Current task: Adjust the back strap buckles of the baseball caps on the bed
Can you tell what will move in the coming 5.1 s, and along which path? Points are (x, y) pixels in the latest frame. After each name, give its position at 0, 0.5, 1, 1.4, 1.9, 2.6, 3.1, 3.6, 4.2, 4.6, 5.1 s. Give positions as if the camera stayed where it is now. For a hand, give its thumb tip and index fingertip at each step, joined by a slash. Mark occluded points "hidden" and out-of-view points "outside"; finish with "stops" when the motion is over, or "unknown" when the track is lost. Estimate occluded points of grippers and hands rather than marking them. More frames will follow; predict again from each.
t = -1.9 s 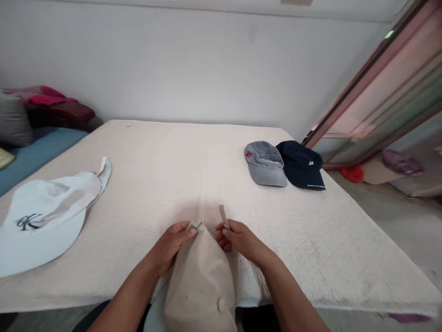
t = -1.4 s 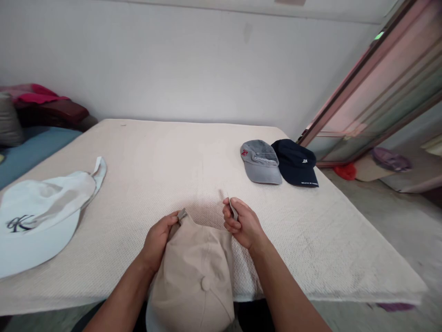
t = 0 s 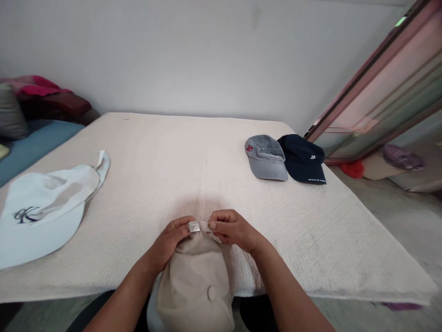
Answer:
beige baseball cap: (195, 282) (196, 284) (196, 285) (194, 287) (194, 290) (193, 289) (193, 291) (191, 287) (193, 289) (193, 293) (194, 294)
left hand: (197, 225)/(195, 230) (201, 230)/(204, 232) (200, 228)/(201, 233) (199, 230)/(201, 238) (202, 236)/(202, 242) (202, 236)/(202, 241) (204, 238)/(201, 246) (197, 236)/(199, 232) (199, 233)/(201, 235) (203, 240)/(205, 240) (204, 243)/(208, 240)
right hand: (209, 224)/(214, 232) (213, 224)/(212, 230) (210, 229)/(212, 236) (210, 234)/(214, 240) (209, 237)/(216, 242) (209, 235)/(214, 242) (206, 238)/(211, 244) (210, 233)/(214, 240) (208, 229)/(209, 230) (207, 235)/(204, 226) (206, 234)/(203, 228)

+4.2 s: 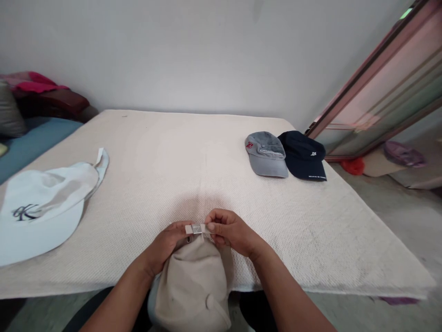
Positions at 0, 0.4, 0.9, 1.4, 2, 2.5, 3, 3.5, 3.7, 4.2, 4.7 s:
beige baseball cap: (193, 285) (193, 289) (193, 289) (193, 289) (194, 290) (193, 283) (196, 283) (202, 252) (206, 246) (178, 213) (220, 146)
left hand: (198, 230)/(201, 232) (202, 237)/(205, 237) (204, 239)/(208, 237) (199, 232)/(200, 240) (202, 233)/(203, 244) (191, 225)/(198, 235) (189, 223)/(199, 229) (177, 211)/(192, 213) (183, 220)/(193, 217) (142, 198)/(145, 184) (163, 199)/(169, 197)
right hand: (207, 226)/(208, 227) (207, 231)/(204, 223) (205, 230)/(203, 225) (202, 233)/(202, 229) (198, 233)/(200, 232) (202, 230)/(204, 232) (208, 221)/(207, 223) (229, 197)/(228, 196) (234, 191)/(234, 192) (216, 224)/(201, 219) (240, 164)/(239, 160)

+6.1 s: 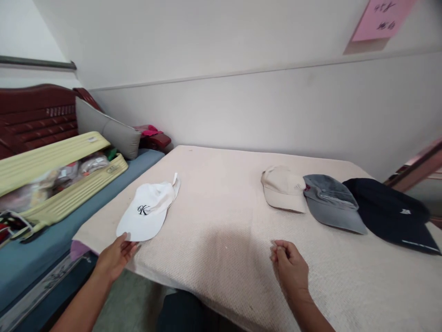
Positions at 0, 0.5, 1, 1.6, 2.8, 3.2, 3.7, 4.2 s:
white CK baseball cap: (146, 210) (196, 226) (282, 254) (269, 275) (277, 302) (280, 305) (279, 309) (279, 310)
right hand: (276, 246)/(274, 244) (274, 245)/(272, 244) (306, 232)/(286, 226) (321, 287)/(296, 275) (290, 246)/(292, 254) (280, 252)/(285, 264) (278, 257)/(281, 268) (278, 260)/(274, 268)

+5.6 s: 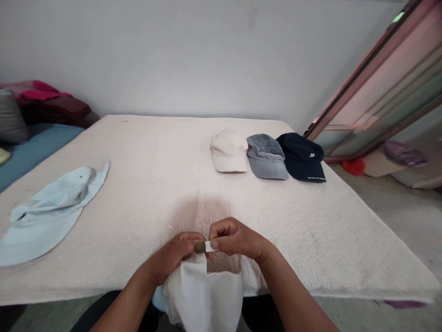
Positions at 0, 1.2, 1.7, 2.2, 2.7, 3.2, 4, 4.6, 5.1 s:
white CK baseball cap: (204, 296) (202, 290) (203, 294) (203, 297) (202, 297) (202, 299) (202, 293) (200, 262) (218, 242)
left hand: (199, 249)/(206, 256) (199, 242)/(205, 235) (200, 248)/(202, 240) (204, 253)/(203, 242) (192, 227)/(205, 249) (199, 242)/(201, 262) (200, 241)/(198, 253) (171, 207)/(184, 210) (192, 208)/(201, 202)
right hand: (211, 245)/(217, 249) (213, 233)/(217, 244) (211, 238)/(218, 244) (206, 242)/(204, 236) (205, 244)/(203, 240) (205, 247)/(200, 242) (206, 240)/(203, 236) (229, 219)/(223, 215) (269, 225)/(248, 221)

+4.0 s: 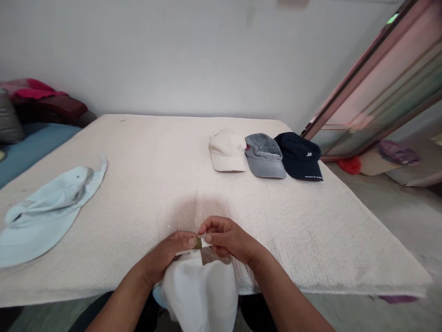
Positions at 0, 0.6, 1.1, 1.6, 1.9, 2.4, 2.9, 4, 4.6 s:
white CK baseball cap: (201, 291) (199, 261) (215, 240) (327, 198) (324, 219) (336, 222) stops
light blue baseball cap: (47, 209) (47, 209) (47, 209) (47, 209) (47, 209) (47, 209) (47, 209) (210, 254) (188, 302)
left hand: (199, 240)/(197, 252) (170, 206)/(183, 209) (191, 207)/(200, 201) (226, 212)/(237, 212) (226, 215)/(234, 215) (185, 216)/(184, 215) (16, 275)/(11, 273) (151, 259)/(178, 251) (161, 248)/(169, 244)
right hand: (205, 238)/(202, 235) (227, 218)/(222, 214) (267, 223)/(247, 219) (394, 230)/(367, 208) (390, 242)/(378, 233) (308, 218)/(302, 212) (170, 249)/(163, 252) (243, 218)/(229, 213) (219, 270)/(199, 257)

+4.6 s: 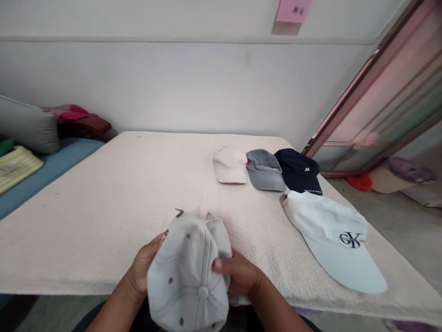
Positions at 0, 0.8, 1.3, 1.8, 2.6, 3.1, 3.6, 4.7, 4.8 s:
light blue baseball cap: (190, 273) (199, 281) (200, 286) (198, 289) (197, 291) (197, 296) stops
left hand: (169, 243)/(175, 241) (199, 232)/(202, 234) (197, 234)/(201, 233) (196, 233)/(196, 235) (196, 239)/(197, 240) (201, 245)/(202, 250) (202, 246)/(202, 253) (198, 245)/(201, 246) (199, 245)/(201, 247)
right hand: (216, 263)/(200, 254) (234, 212)/(229, 212) (232, 223)/(230, 223) (210, 231)/(205, 237) (208, 236)/(210, 244) (210, 244)/(213, 250) (209, 246)/(214, 252) (207, 244)/(210, 249) (207, 241)/(211, 247)

